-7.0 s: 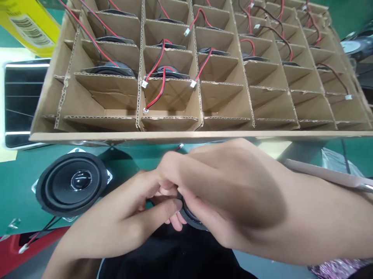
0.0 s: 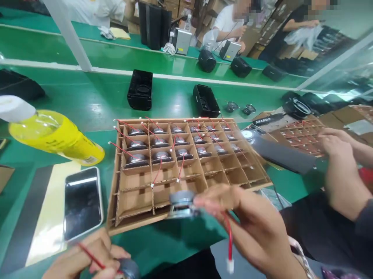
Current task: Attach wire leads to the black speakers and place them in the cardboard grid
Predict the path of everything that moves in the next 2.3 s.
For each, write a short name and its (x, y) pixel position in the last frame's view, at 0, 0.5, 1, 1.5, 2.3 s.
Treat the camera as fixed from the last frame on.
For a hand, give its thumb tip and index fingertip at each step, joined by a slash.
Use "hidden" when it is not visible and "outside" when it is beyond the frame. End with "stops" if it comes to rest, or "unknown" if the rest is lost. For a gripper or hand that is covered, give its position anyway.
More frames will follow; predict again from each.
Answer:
black speaker with red wire lead: (143, 221) (150, 240) hidden hidden hidden
black speaker with red wire lead: (183, 205) (184, 223) stops
right hand: (207, 207)/(204, 213) (203, 223)/(197, 214) (249, 220)/(247, 210) (251, 217)/(249, 211) (254, 217)/(253, 218)

